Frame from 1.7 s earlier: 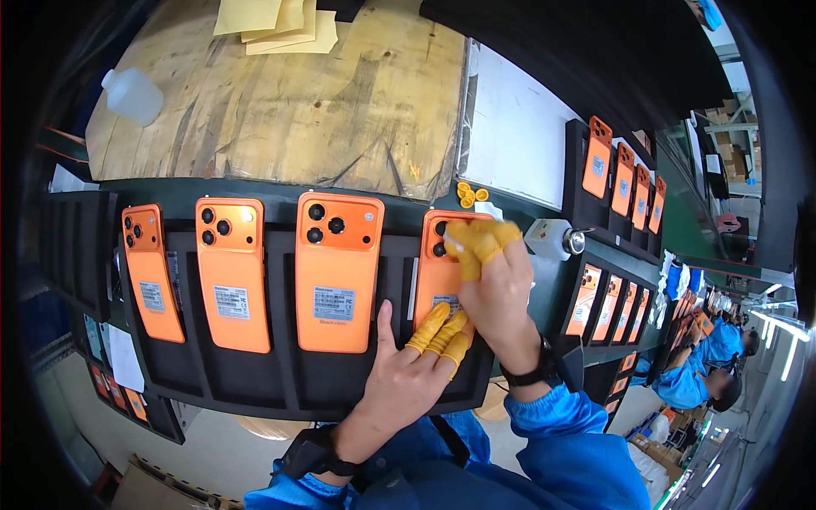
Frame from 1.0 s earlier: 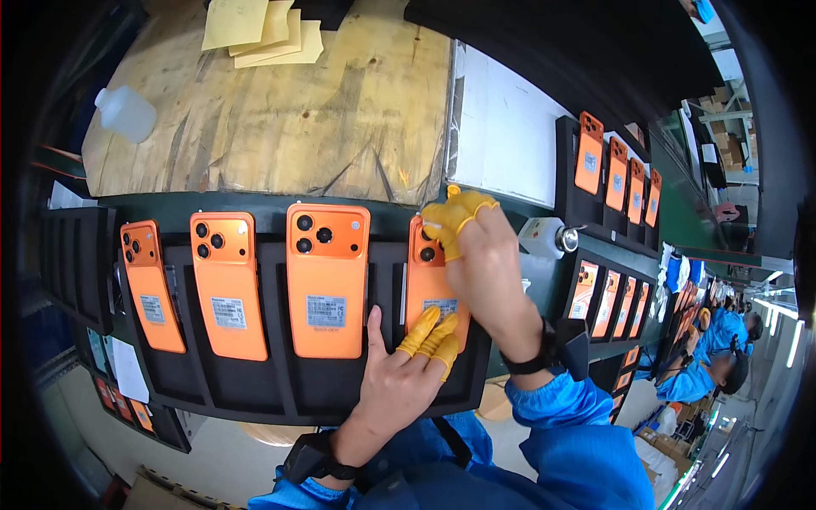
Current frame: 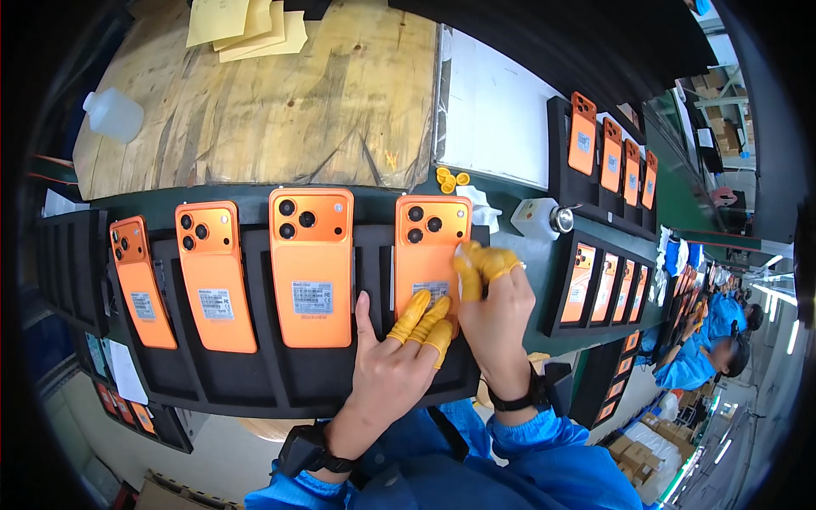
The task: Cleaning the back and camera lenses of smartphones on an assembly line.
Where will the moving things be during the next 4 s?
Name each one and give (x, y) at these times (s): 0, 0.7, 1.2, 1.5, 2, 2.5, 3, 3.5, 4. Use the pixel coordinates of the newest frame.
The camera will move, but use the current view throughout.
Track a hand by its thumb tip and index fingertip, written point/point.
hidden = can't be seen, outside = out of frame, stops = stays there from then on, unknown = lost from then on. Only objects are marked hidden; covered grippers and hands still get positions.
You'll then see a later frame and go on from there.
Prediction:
small crumpled white wipe: (460, 252) (416, 212) (411, 213) (422, 224) (443, 218) (430, 204) (407, 246) (483, 230) (439, 201)
right hand: (464, 264)/(471, 249) (450, 247)/(426, 214) (440, 239)/(415, 206) (443, 236)/(433, 213) (456, 242)/(451, 220) (446, 233)/(440, 214) (434, 276)/(412, 245) (493, 252)/(476, 229) (459, 230)/(458, 221)

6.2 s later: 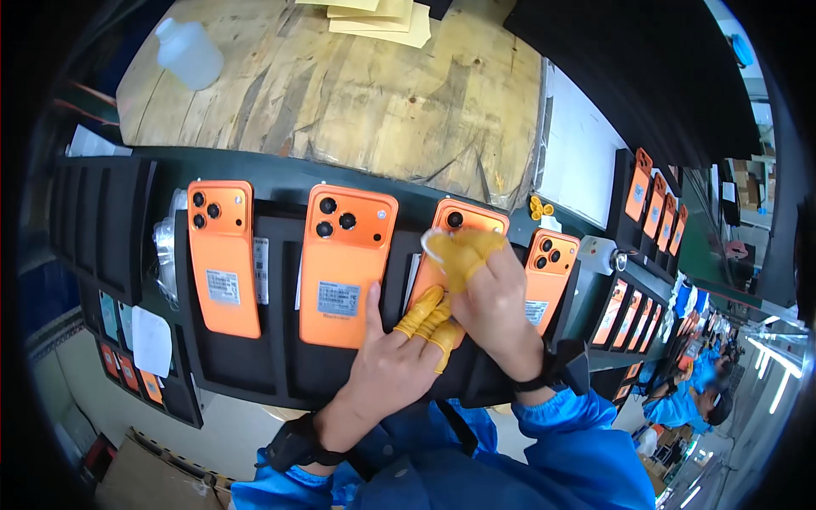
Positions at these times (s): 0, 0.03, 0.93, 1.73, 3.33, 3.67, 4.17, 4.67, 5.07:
small crumpled white wipe: (431, 241) (433, 232) (466, 235) (501, 218) (487, 255) (441, 225) (509, 212) (440, 247) (486, 266)
right hand: (457, 280)/(443, 243) (462, 275)/(449, 237) (482, 253)/(481, 234) (501, 228)/(509, 220) (500, 283)/(485, 257) (467, 250)/(453, 225) (512, 213)/(522, 212) (460, 286)/(450, 249) (488, 286)/(483, 261)

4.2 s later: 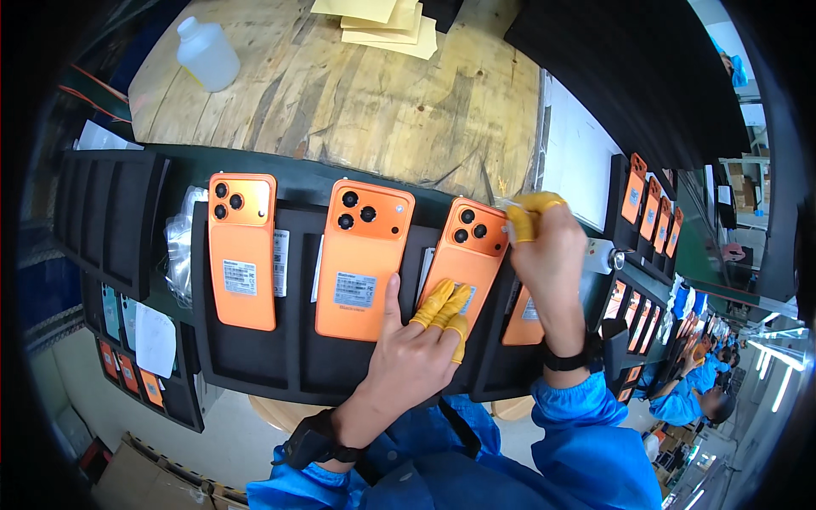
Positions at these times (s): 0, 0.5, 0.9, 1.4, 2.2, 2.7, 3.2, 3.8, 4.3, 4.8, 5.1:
small crumpled white wipe: (509, 212) (446, 245) (489, 263) (461, 204) (449, 351) (395, 346) (364, 226) (386, 226) (378, 201) (386, 218) (384, 206)
left hand: (450, 338)/(450, 329) (452, 342)/(447, 340) (452, 341)/(455, 327) (455, 339)/(443, 342) (427, 354)/(405, 314) (379, 365)/(365, 345) (391, 359)/(388, 320) (386, 352)/(388, 326) (378, 347)/(382, 327) (380, 344)/(374, 335) (379, 341)/(376, 328)
right hand: (512, 213)/(521, 211) (464, 283)/(455, 246) (491, 283)/(486, 258) (483, 232)/(480, 211) (457, 345)/(453, 322) (408, 348)/(384, 322) (399, 259)/(372, 224) (391, 242)/(382, 215) (394, 225)/(391, 207) (398, 224)/(397, 209) (397, 211)/(396, 197)

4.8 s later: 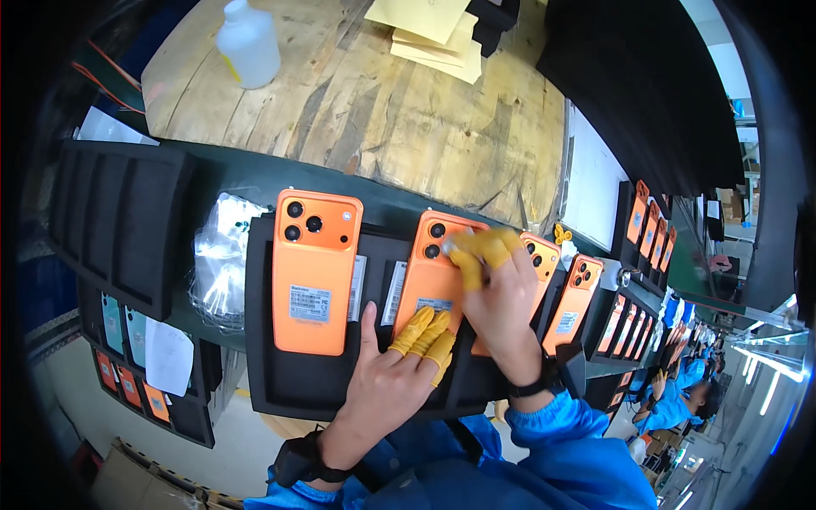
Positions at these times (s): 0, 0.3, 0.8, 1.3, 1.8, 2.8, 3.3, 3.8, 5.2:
small crumpled white wipe: (450, 245) (452, 234) (463, 234) (440, 260) (448, 248) (471, 266) (516, 232) (507, 238) (321, 227)
left hand: (435, 361)/(429, 352) (435, 358)/(432, 346) (433, 356)/(436, 340) (432, 357)/(433, 342) (427, 360)/(433, 342) (430, 358)/(431, 347) (431, 357)/(434, 340) (433, 355)/(432, 340) (362, 348)/(350, 319)
right hand: (460, 251)/(464, 237) (462, 239)/(466, 227) (472, 251)/(474, 235) (466, 279)/(452, 258) (463, 266)/(455, 249) (497, 279)/(483, 256) (520, 261)/(509, 245) (523, 257)/(515, 243) (349, 236)/(336, 222)

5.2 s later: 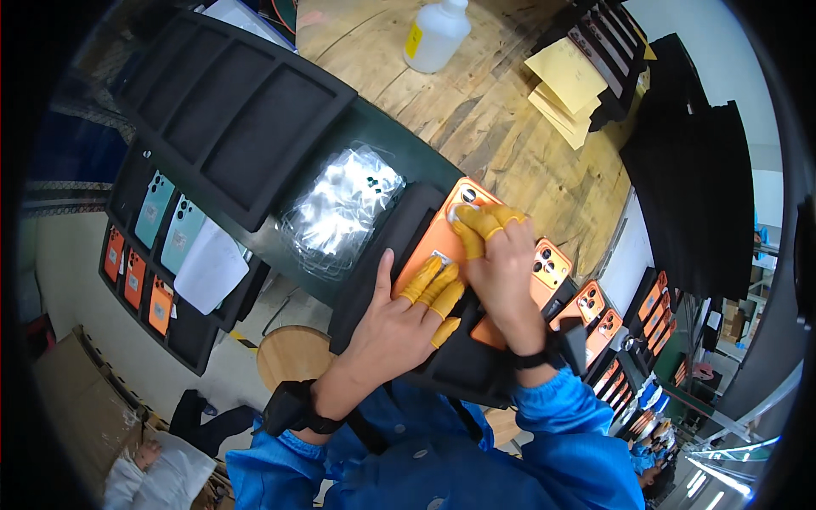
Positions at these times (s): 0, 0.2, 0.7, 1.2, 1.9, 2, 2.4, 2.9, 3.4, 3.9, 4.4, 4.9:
small crumpled white wipe: (455, 213) (464, 220) (464, 198) (478, 214) (472, 191) (467, 190) (480, 166) (501, 204) (476, 229) (466, 230) (484, 216) (501, 202)
right hand: (473, 230)/(474, 216) (467, 227)/(473, 213) (475, 219)/(480, 207) (481, 223)/(488, 211) (480, 205)/(482, 196) (481, 202)/(482, 194) (502, 181)/(497, 167) (497, 214)/(503, 204) (474, 245)/(479, 232) (476, 259)/(478, 240) (458, 212)/(455, 191) (500, 206)/(508, 202)

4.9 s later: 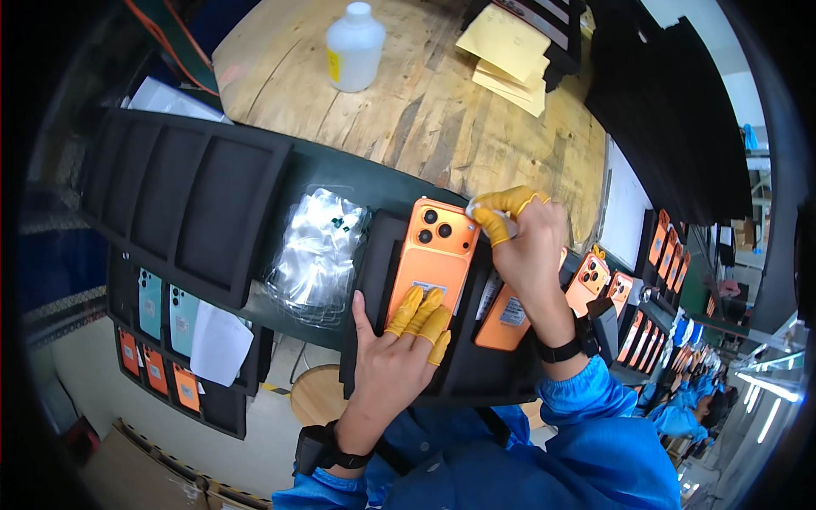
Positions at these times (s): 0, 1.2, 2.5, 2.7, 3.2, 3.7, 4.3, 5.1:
small crumpled white wipe: (473, 209) (583, 297) (597, 307) stops
folded white cleaning cloth: hidden (589, 317) (601, 324) (611, 379) (610, 385) (607, 392) (607, 404) (621, 412)
left hand: (442, 338)/(438, 315) (513, 392)/(511, 377) (598, 387)/(603, 378) (604, 391)/(609, 372) (600, 377)/(598, 359) (600, 385)/(600, 368) (600, 403)/(606, 391) (615, 409)/(616, 397)
right hand: (474, 211)/(482, 205) (573, 306)/(578, 301) (599, 325)/(600, 323) (611, 374)/(613, 368) (604, 401)/(624, 381) (615, 384)/(604, 376) (607, 401)/(599, 393) (626, 404)/(616, 402)

